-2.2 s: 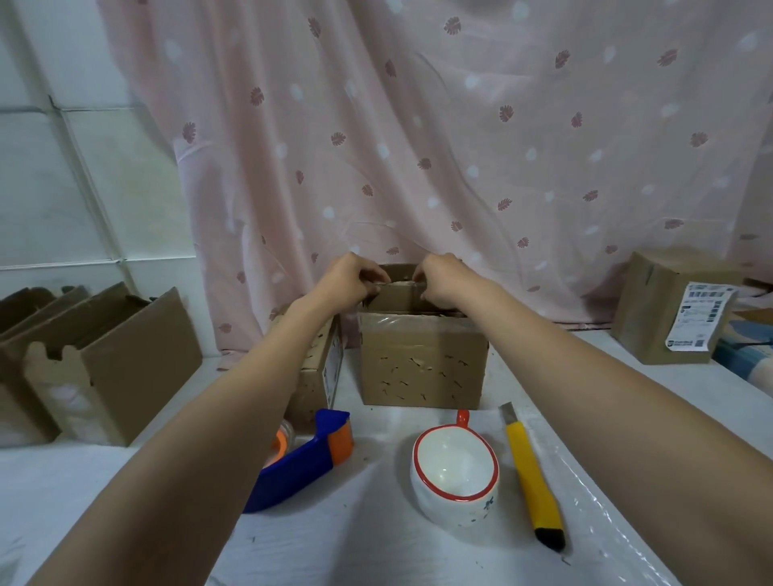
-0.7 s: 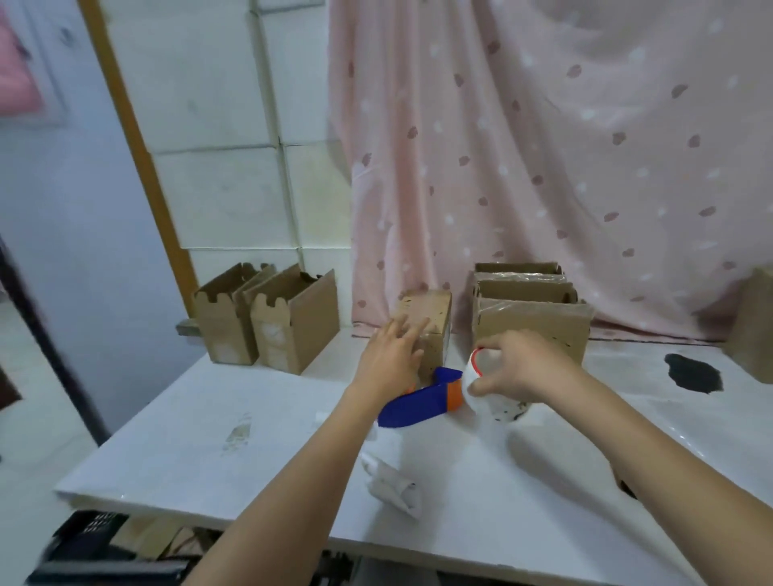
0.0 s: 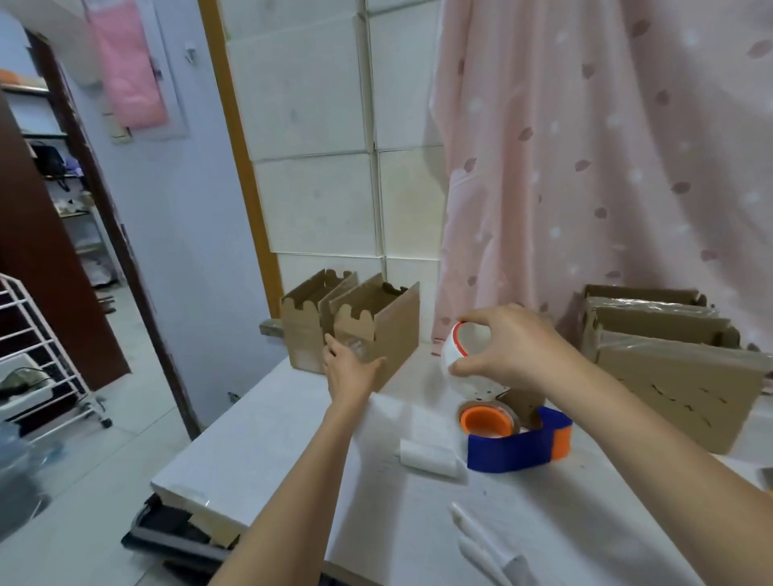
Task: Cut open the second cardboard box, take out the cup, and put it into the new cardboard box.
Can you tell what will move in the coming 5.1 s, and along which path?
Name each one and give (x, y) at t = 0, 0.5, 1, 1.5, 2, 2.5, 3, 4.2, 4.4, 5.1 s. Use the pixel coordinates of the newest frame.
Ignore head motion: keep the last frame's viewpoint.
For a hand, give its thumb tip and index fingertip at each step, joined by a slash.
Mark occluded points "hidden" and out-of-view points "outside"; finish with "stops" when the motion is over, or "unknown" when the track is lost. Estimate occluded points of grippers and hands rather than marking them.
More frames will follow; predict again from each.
white cup with red rim and handle: (471, 360) (495, 360) (666, 330) outside outside outside outside (759, 442) (755, 447) (752, 472)
plain cardboard box with notched flaps: (377, 329) (386, 324) (440, 290) (750, 473) outside outside outside (765, 543) (762, 538) (766, 550)
left hand: (386, 356)/(323, 334) (394, 350)/(334, 319) (440, 337)/(372, 275) (674, 502)/(587, 345) (686, 542)/(682, 428) (703, 367)/(697, 319) (698, 346)/(709, 336) (678, 533)/(644, 423) (673, 530)/(641, 425) (672, 538)/(656, 416)
right hand: (449, 361)/(458, 312) (472, 363)/(481, 306) (643, 327)/(656, 264) outside outside outside/(750, 403) outside/(749, 349) outside/(751, 412) outside/(738, 405) (762, 510)/(737, 419)

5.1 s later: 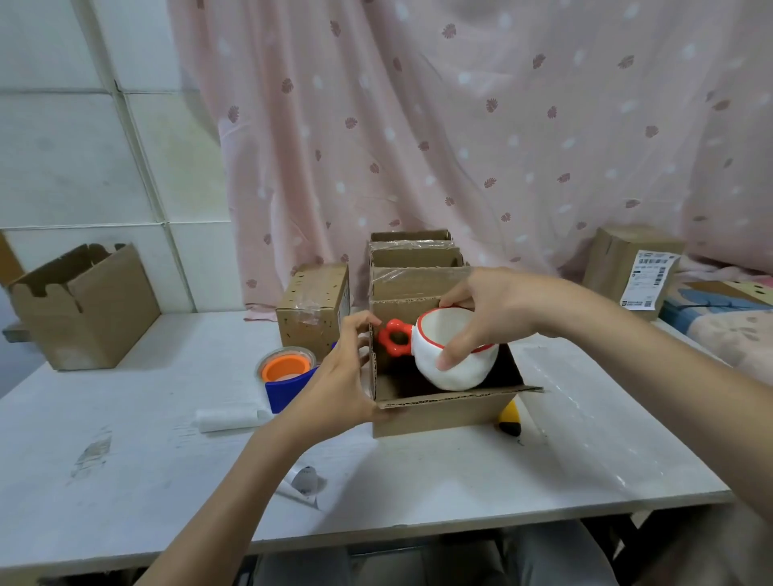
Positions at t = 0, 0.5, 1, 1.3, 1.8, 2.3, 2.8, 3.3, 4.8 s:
white cup with red rim and handle: (453, 348) (434, 356) (430, 365) (436, 368) (443, 372) (434, 370) (436, 369) (435, 365) hidden
plain cardboard box with notched flaps: (443, 393) (440, 382) (441, 383) (443, 380) (449, 373) (446, 371) (441, 365) (438, 369) (444, 371)
left hand: (406, 408)/(386, 323) (413, 411)/(387, 321) (416, 411)/(390, 322) (416, 418)/(395, 328) (417, 420)/(400, 336) (423, 421)/(406, 337) (423, 420)/(402, 334) (423, 416)/(402, 332) (408, 394)/(382, 300)
right hand: (434, 367)/(437, 312) (431, 376)/(443, 332) (444, 375)/(449, 353) (450, 385)/(453, 357) (454, 393)/(471, 380) (433, 379)/(452, 361) (438, 388)/(455, 359) (432, 386)/(460, 366) (472, 390)/(459, 325)

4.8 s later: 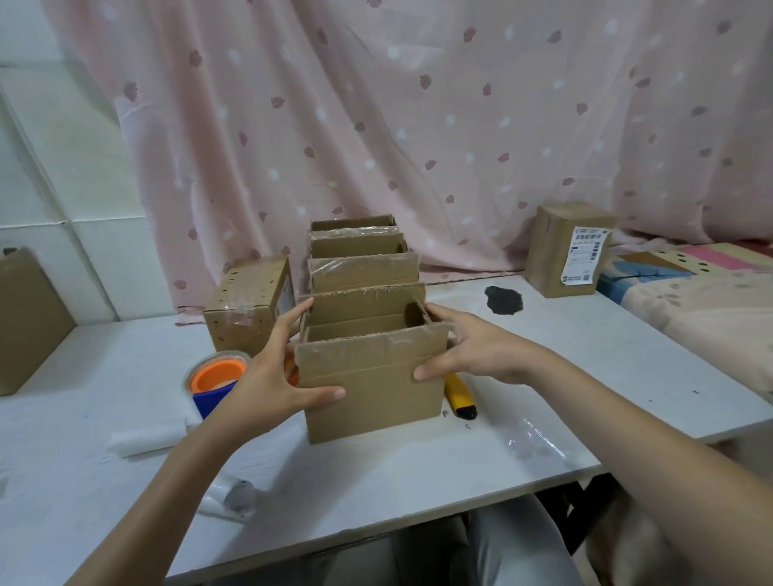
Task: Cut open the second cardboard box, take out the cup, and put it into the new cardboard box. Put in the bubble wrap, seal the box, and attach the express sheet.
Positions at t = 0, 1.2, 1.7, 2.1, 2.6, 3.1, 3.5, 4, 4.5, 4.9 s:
plain cardboard box with notched flaps: (371, 369) (396, 371) (367, 395) stops
clear bubble wrap sheet: (517, 408) (524, 361) (431, 253) (391, 284) (380, 297) (378, 301) (381, 333) (369, 319) (363, 287) (389, 221)
left hand: (346, 392)/(314, 294) (350, 377)/(299, 281) (335, 234)/(343, 230) (368, 282)/(363, 282) (348, 290)/(352, 297) (333, 281)/(340, 264) (319, 293)/(344, 298) (341, 304)/(333, 274) (359, 295)/(354, 267) (305, 279)/(310, 256)
right hand: (414, 381)/(401, 314) (535, 298)/(542, 305) (462, 232)/(453, 211) (427, 261)/(415, 245) (410, 288)/(404, 286) (420, 281)/(410, 263) (423, 283)/(411, 283) (399, 302)/(397, 246) (390, 277)/(393, 256) (410, 231)/(432, 204)

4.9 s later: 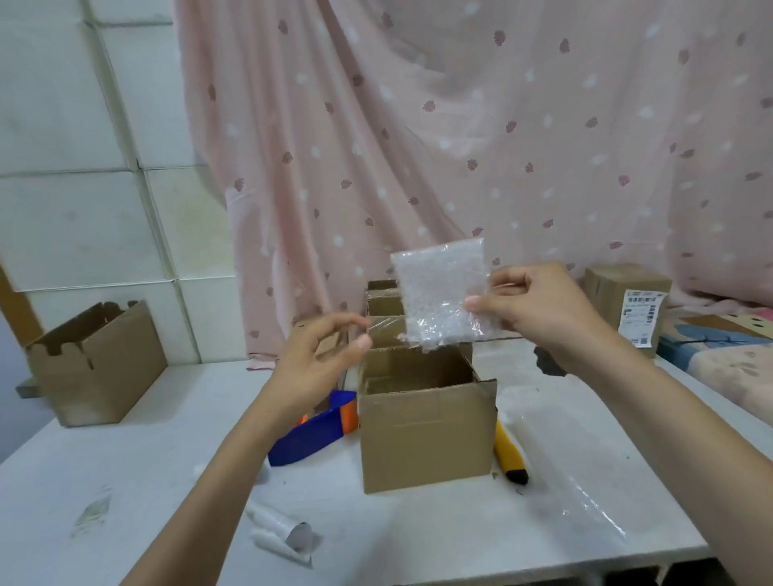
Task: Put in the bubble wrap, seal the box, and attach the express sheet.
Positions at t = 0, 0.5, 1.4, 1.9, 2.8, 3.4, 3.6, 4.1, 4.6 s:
clear bubble wrap sheet: (443, 294) (420, 323) (391, 394) (378, 402) (373, 393) (367, 378) (358, 374) hidden hidden
clear bubble wrap sheet: (565, 462) (565, 462) (565, 462) (565, 462) (565, 466) (566, 401) (566, 366) (474, 354) (429, 358)
left hand: (370, 338)/(374, 318) (393, 451)/(367, 380) (402, 459)/(377, 393) (398, 457)/(374, 393) (388, 451)/(389, 389) (392, 431)/(378, 346) (388, 372)/(378, 335) (443, 336)/(434, 329) (413, 343)/(406, 354)
right hand: (461, 300)/(480, 277) (448, 327)/(460, 322) (415, 395)/(423, 385) (369, 403)/(397, 413) (545, 452)/(557, 432) (574, 334)/(584, 357) (588, 311)/(605, 323) (502, 313)/(477, 329) (453, 355)/(448, 357)

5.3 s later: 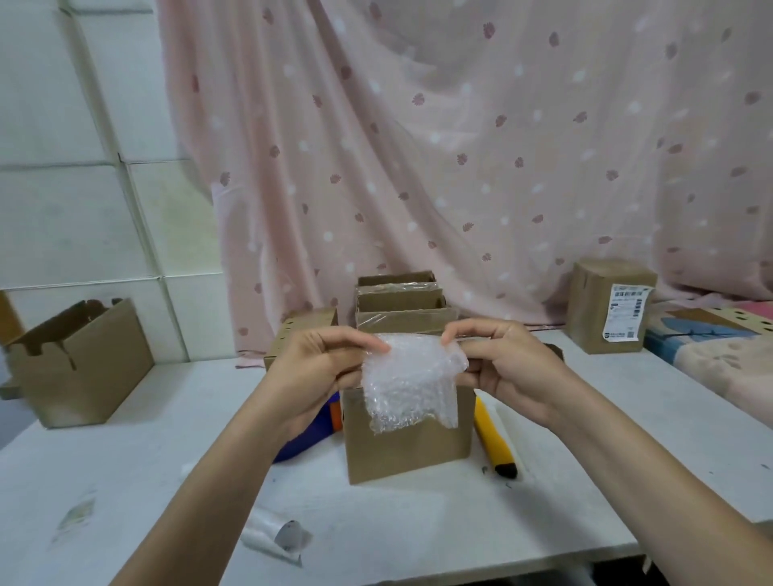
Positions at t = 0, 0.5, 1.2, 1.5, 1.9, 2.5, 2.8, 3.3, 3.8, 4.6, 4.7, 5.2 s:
white cup with red rim and handle: hidden hidden hidden hidden hidden (395, 402) (410, 410) (407, 407) (417, 411) hidden hidden hidden
plain cardboard box with notched flaps: (407, 433) (407, 433) (407, 433) (407, 433) (404, 411) (406, 419) (407, 426) (404, 427) (411, 423) (398, 422) (401, 419) (407, 422)
clear bubble wrap sheet: hidden hidden hidden (356, 372) (352, 369) (360, 391) (362, 402) (369, 402) (370, 407) (360, 384) stops
clear bubble wrap sheet: (412, 381) (417, 383) (404, 350) (424, 322) (414, 327) (420, 375) (449, 382) (458, 395) (465, 406) (435, 382) stops
left hand: (362, 355)/(386, 356) (360, 353)/(385, 361) (387, 336)/(388, 325) (364, 327)/(370, 313) (370, 375)/(369, 346) (393, 438)/(367, 354) (396, 456)/(369, 361) (404, 455)/(375, 358) (406, 458)/(378, 360) (379, 436)/(341, 369) (379, 434)/(348, 378) (379, 423)/(371, 383)
right hand: (445, 352)/(441, 347) (438, 367)/(436, 343) (425, 342)/(427, 335) (445, 315)/(459, 302) (434, 311)/(430, 299) (441, 356)/(447, 351) (474, 349)/(460, 352) (433, 369)/(419, 361) (442, 390)/(450, 389) (457, 369)/(455, 344) (446, 373)/(447, 339) (452, 341)/(442, 359)

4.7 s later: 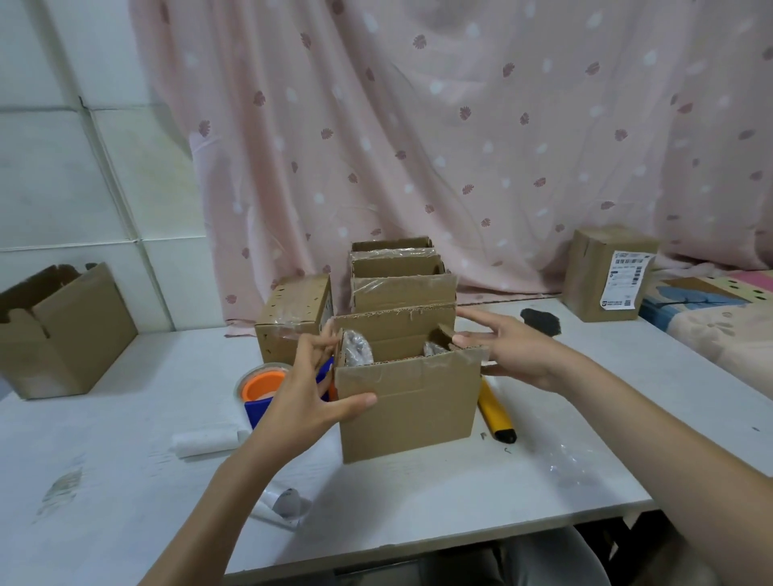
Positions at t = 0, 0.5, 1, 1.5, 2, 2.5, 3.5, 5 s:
plain cardboard box with notched flaps: (406, 387) (409, 392) (410, 394) (410, 397) (409, 397) (407, 399) (399, 399) (412, 404)
blue and orange tape dispenser: (266, 393) (266, 393) (266, 393) (266, 393) (266, 393) (266, 393) (294, 393) (383, 319)
left hand: (381, 402)/(347, 345) (380, 391)/(370, 350) (382, 389)/(371, 344) (365, 339)/(367, 339) (374, 357)/(373, 347) (367, 362)/(385, 348) (280, 398)/(293, 386) (356, 331)/(380, 288)
right hand: (448, 340)/(448, 306) (454, 307)/(444, 325) (444, 351)/(428, 335) (444, 323)/(425, 348) (438, 342)/(420, 334) (425, 351)/(417, 340) (385, 365)/(386, 334) (438, 319)/(429, 323)

